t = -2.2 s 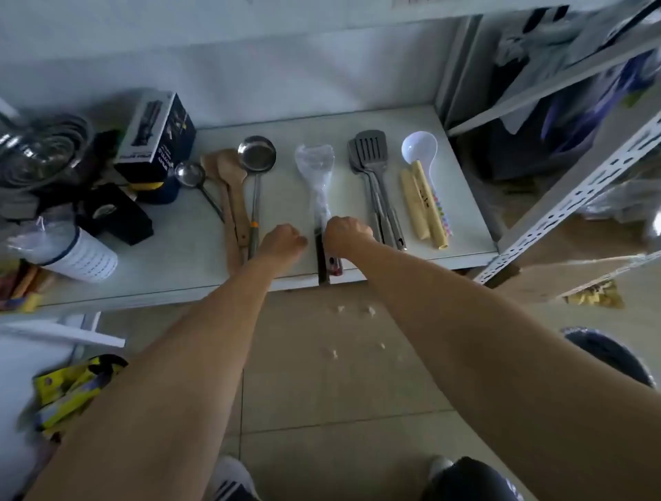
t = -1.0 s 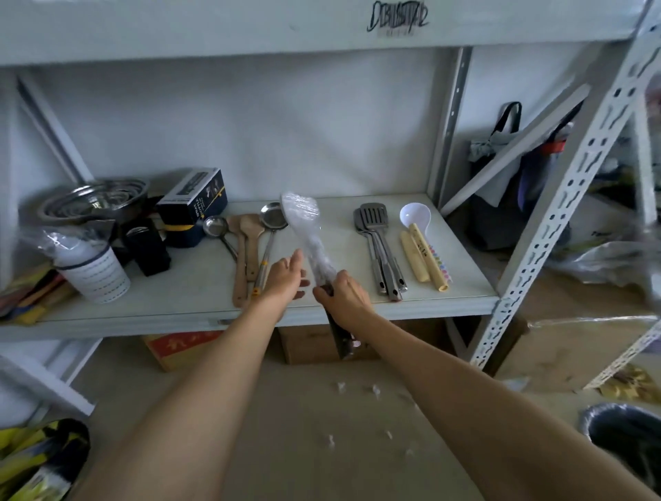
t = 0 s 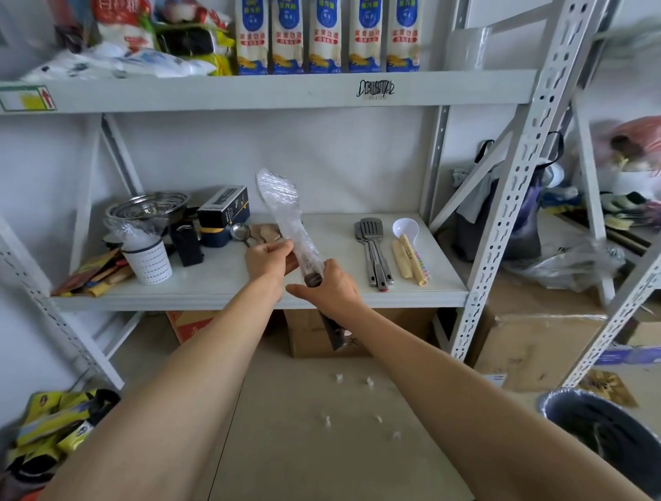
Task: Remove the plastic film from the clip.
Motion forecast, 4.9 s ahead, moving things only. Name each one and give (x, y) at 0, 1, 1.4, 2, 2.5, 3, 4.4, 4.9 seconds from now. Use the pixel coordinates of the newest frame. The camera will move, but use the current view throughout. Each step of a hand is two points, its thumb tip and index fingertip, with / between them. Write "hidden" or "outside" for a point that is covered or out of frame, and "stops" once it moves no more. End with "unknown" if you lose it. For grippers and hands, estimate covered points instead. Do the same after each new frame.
tongs with black and red handles: (309, 261) (319, 268) (320, 266) (318, 268) (322, 268) (330, 269) stops
clear plastic film: (289, 219) (294, 232) (295, 231) (291, 226) (297, 229) (307, 229) (299, 232) (297, 238)
left hand: (293, 246)/(291, 247) (284, 224)/(284, 229) (275, 222)/(276, 229) (273, 221)/(272, 223) (273, 223)/(273, 222) (295, 218)/(297, 224) (273, 209)/(275, 211) (265, 213)/(272, 208)
right hand: (289, 286)/(319, 278) (314, 300)/(324, 294) (319, 298)/(326, 292) (319, 299)/(326, 291) (319, 301)/(326, 294) (322, 297)/(327, 294) (324, 294)/(323, 295) (327, 299)/(331, 300)

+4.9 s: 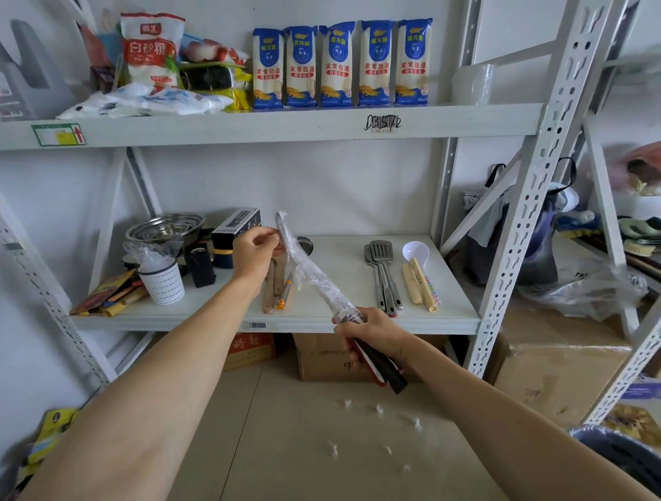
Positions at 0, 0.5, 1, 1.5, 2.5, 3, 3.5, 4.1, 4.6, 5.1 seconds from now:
tongs with black and red handles: (335, 300) (334, 297) (334, 300) (330, 306) (335, 319) (335, 312) (333, 306) (342, 305) (347, 296) (349, 297)
clear plastic film: (305, 264) (303, 262) (301, 264) (295, 269) (299, 284) (299, 274) (295, 269) (306, 271) (319, 254) (321, 255)
left hand: (274, 240)/(280, 236) (250, 242)/(255, 241) (273, 235)/(272, 237) (265, 235)/(269, 233) (265, 244)/(267, 249) (251, 251)/(256, 248) (282, 273)/(258, 284) (302, 288)/(302, 291) (326, 295)/(326, 303) (327, 302)/(327, 308)
right hand: (333, 328)/(337, 328) (332, 326)/(340, 331) (331, 330)/(336, 333) (327, 337)/(334, 340) (332, 347)/(338, 353) (332, 342)/(333, 347) (330, 335)/(328, 340) (341, 333)/(339, 339) (341, 323)/(334, 330) (341, 321)/(335, 328)

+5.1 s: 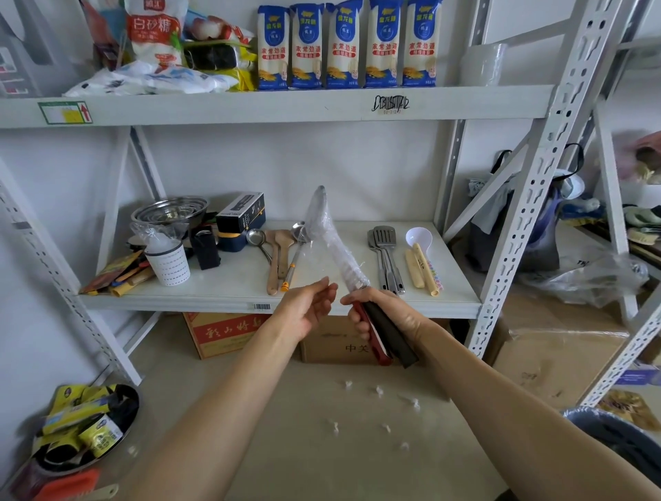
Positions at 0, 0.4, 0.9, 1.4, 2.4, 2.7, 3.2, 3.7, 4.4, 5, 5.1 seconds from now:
tongs with black and red handles: (354, 277) (355, 278) (360, 279) (363, 276) (346, 306) (343, 310) (351, 321) (360, 318) (363, 303) (361, 313) (360, 315)
clear plastic film: (326, 236) (327, 237) (327, 237) (335, 233) (299, 288) (292, 302) (295, 315) (306, 308) (298, 288) (301, 298) (300, 301)
left hand: (332, 282)/(332, 288) (324, 280)/(332, 271) (348, 274)/(339, 277) (347, 271)/(340, 266) (260, 244)/(294, 269) (267, 264)/(285, 274) (277, 264)/(281, 282) (303, 244)/(318, 254) (298, 321)/(299, 296) (267, 286)/(272, 308) (261, 291)/(270, 307)
right hand: (346, 300)/(340, 307) (350, 286)/(340, 302) (357, 282)/(340, 299) (358, 278)/(346, 294) (368, 342)/(373, 334) (382, 335)/(391, 319) (377, 340)/(388, 325) (391, 345)/(399, 329) (391, 336)/(394, 326) (388, 347)/(392, 339) (390, 349)/(393, 341)

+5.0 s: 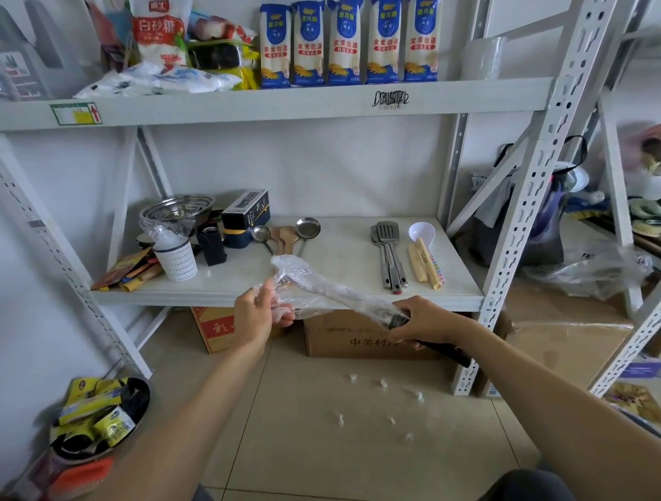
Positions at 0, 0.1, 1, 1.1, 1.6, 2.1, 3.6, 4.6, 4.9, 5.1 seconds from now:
tongs with black and red handles: (364, 305) (363, 306) (366, 314) (367, 313) (370, 310) (362, 310) (382, 303) (350, 339) (347, 341) (345, 336)
clear plastic film: (305, 290) (304, 293) (307, 297) (306, 295) (310, 290) (300, 290) (312, 312) (284, 336) (283, 322) (298, 308)
left hand: (272, 279)/(277, 300) (266, 284)/(275, 299) (285, 275)/(273, 279) (282, 279)/(266, 277) (241, 275)/(249, 285) (268, 277)/(281, 282) (289, 302)/(269, 284) (307, 311)/(300, 325) (302, 286)/(300, 287) (305, 264)/(311, 270)
right hand: (390, 337)/(394, 330) (392, 339)/(395, 332) (397, 345)/(399, 338) (397, 345)/(399, 337) (397, 345)/(398, 337) (398, 349)/(397, 340) (407, 341)/(408, 333) (391, 354)/(393, 340) (385, 356)/(380, 338) (381, 357)/(377, 339)

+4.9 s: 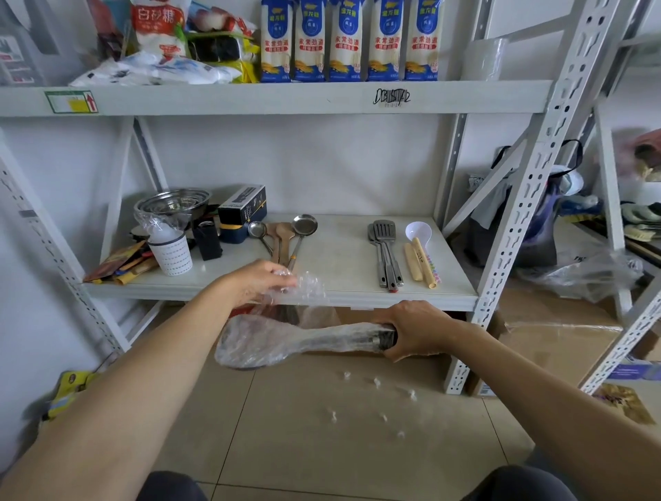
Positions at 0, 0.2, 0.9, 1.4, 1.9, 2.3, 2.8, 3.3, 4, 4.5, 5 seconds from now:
tongs with black and red handles: (343, 338) (341, 333) (345, 331) (367, 310) (368, 314) (363, 303) (347, 319) (334, 324) (346, 312) (348, 320) (380, 301)
clear plastic film: (279, 318) (295, 304) (264, 293) (291, 292) (294, 316) (288, 313) (287, 294) (262, 310) (265, 289) (300, 268) (292, 314)
left hand: (299, 282)/(297, 283) (303, 261)/(309, 267) (268, 233)/(267, 234) (267, 272)/(251, 252) (266, 322)/(273, 319) (256, 327)/(263, 326) (247, 249)/(283, 276) (286, 286)/(285, 287) (278, 255)/(277, 254) (304, 233)/(305, 240) (282, 292)/(264, 269)
right hand: (380, 354)/(376, 336) (377, 354)/(373, 336) (379, 340)/(368, 318) (388, 334)/(410, 328) (395, 343)/(410, 335) (385, 336)/(392, 332) (381, 344)/(394, 335) (370, 344)/(367, 326) (376, 333)/(390, 317) (382, 339)/(389, 320) (404, 325)/(410, 310)

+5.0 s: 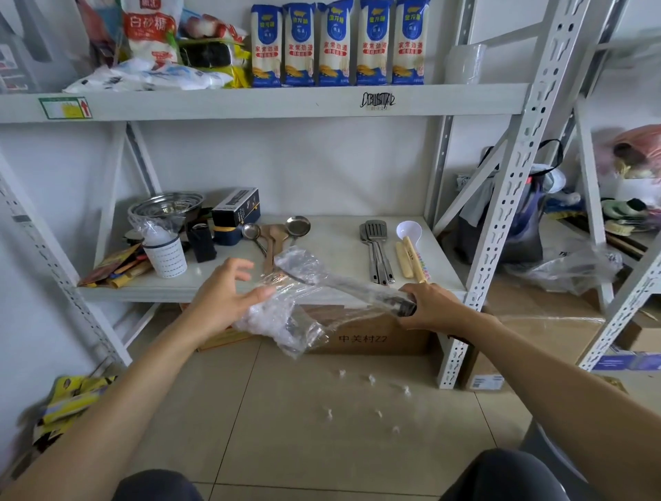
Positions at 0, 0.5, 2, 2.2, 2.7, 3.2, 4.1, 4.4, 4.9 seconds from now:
tongs with black and red handles: (370, 295) (370, 289) (352, 328) (356, 325) (355, 322) (360, 301) (365, 310) (368, 304) (381, 309)
clear plastic film: (285, 310) (287, 320) (289, 305) (282, 281) (282, 266) (303, 263) (304, 315) stops
left hand: (275, 288)/(257, 267) (260, 322)/(269, 318) (305, 279)/(296, 277) (291, 242)/(286, 246) (284, 228)/(265, 243) (282, 234)/(281, 234) (276, 298)/(267, 302) (259, 285)/(251, 289) (264, 284)/(265, 295)
right hand: (392, 318)/(399, 304) (388, 317)/(405, 311) (386, 339)/(374, 314) (383, 339)/(373, 303) (383, 340)/(380, 315) (389, 334)/(399, 325) (396, 336)/(409, 331) (393, 330)/(411, 327) (411, 337)/(425, 332)

